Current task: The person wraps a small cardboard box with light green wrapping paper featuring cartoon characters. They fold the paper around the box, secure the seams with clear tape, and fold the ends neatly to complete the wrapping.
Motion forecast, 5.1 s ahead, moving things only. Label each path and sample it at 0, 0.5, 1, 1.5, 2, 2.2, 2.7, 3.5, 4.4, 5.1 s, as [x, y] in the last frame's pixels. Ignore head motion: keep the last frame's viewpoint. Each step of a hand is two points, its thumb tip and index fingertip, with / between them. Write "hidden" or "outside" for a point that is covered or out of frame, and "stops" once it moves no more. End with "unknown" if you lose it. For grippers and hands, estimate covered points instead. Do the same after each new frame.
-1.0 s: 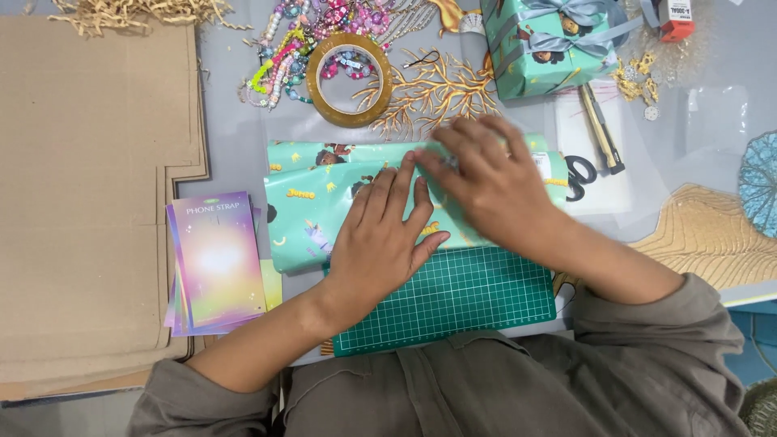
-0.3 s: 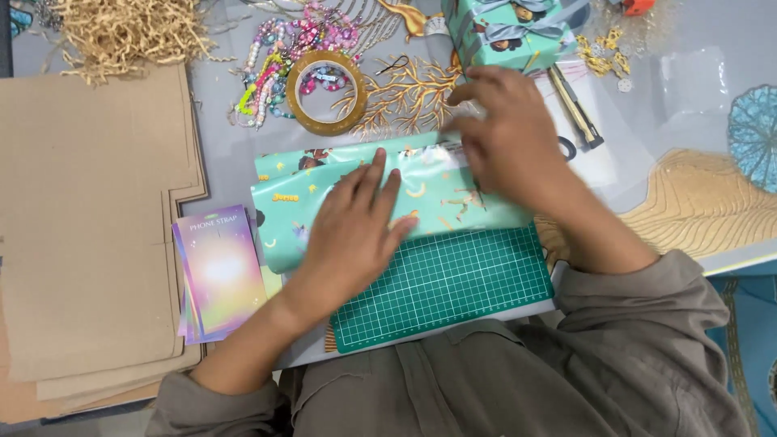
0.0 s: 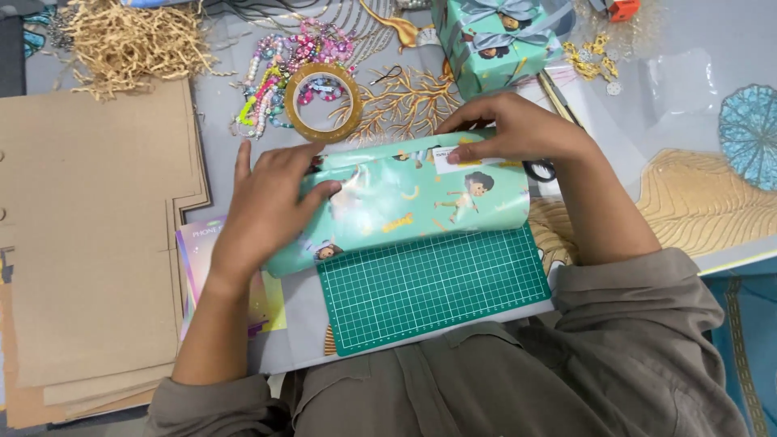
box wrapped in light green cartoon paper: [396, 198] [389, 194] [386, 196] [391, 194] [393, 187] [391, 188] [328, 141] [382, 173] [372, 208] [381, 169]
left hand: [336, 186]/[325, 148] [297, 186]/[281, 136] [368, 257]/[343, 190] [337, 279]/[301, 205] [306, 236]/[301, 229] [310, 211]/[302, 222] [194, 229]/[237, 161] [345, 183]/[315, 96] [381, 245]/[449, 151] [386, 265]/[341, 191]
right hand: [449, 160]/[438, 130] [464, 148]/[452, 105] [423, 247]/[432, 166] [482, 255]/[481, 183] [448, 252]/[452, 191] [422, 219]/[390, 148] [389, 144]/[375, 109] [439, 162]/[447, 96] [433, 259]/[427, 181] [452, 225]/[444, 182]

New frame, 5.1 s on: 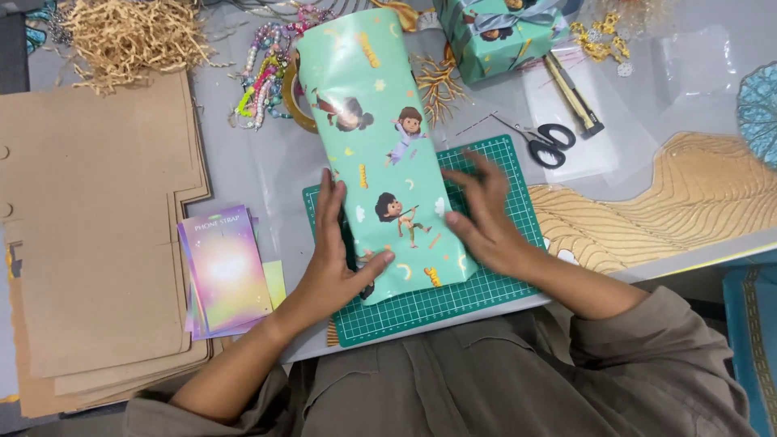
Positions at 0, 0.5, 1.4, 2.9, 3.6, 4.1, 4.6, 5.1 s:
box wrapped in light green cartoon paper: [381, 155] [372, 148] [375, 150] [386, 161] [375, 161] [372, 154] [366, 126] [364, 133]
left hand: [387, 254]/[340, 179] [397, 307]/[394, 253] [361, 248]/[339, 219] [385, 251]/[397, 218] [364, 250]/[371, 207] [372, 252]/[372, 208] [354, 201]/[377, 181] [366, 213]/[370, 187]
right hand: [454, 212]/[447, 169] [442, 287]/[413, 240] [448, 218]/[435, 191] [463, 270]/[472, 247] [459, 239]/[454, 223] [423, 222]/[401, 203] [408, 193]/[386, 175] [404, 206]/[391, 184]

